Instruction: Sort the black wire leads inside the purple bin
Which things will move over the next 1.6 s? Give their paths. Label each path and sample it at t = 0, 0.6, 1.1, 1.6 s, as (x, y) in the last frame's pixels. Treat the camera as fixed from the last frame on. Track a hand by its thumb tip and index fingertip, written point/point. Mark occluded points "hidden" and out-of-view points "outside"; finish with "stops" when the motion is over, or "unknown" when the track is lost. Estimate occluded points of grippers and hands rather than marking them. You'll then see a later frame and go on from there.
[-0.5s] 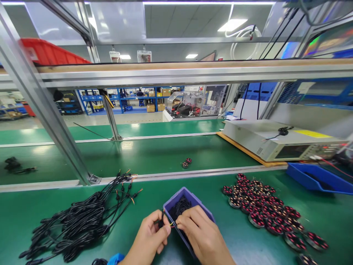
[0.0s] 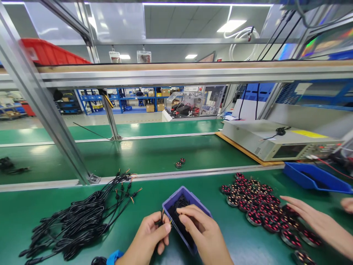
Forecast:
left hand: (172, 219)/(169, 228) (175, 224)/(171, 231) (176, 224)/(171, 231) (177, 230)/(172, 234)
right hand: (180, 212)/(174, 211) (175, 216)/(171, 221) (178, 216)/(174, 213) (174, 218)/(173, 227)

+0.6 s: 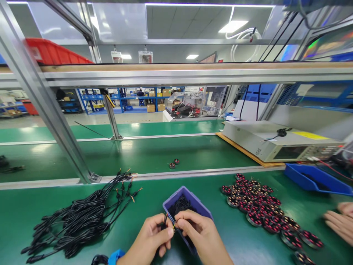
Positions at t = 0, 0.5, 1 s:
right hand: (175, 216)/(172, 220) (179, 215)/(174, 213) (174, 217)/(174, 227)

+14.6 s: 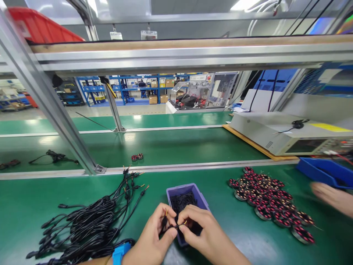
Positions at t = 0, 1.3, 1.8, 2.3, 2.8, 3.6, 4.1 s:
black cable with thin colored leads: (168, 224) (177, 226) (176, 228) (177, 230) (178, 228) (177, 227) (179, 230)
left hand: (178, 226)/(175, 219) (181, 218)/(177, 226) (181, 218)/(178, 225) (181, 218)/(177, 224) (180, 218)/(177, 224) (180, 221)/(175, 226) (182, 224)/(176, 230)
right hand: (183, 225)/(179, 230) (189, 213)/(187, 222) (188, 213)/(186, 222) (189, 213)/(187, 222) (186, 212)/(184, 221) (183, 214)/(181, 222) (187, 208)/(184, 220)

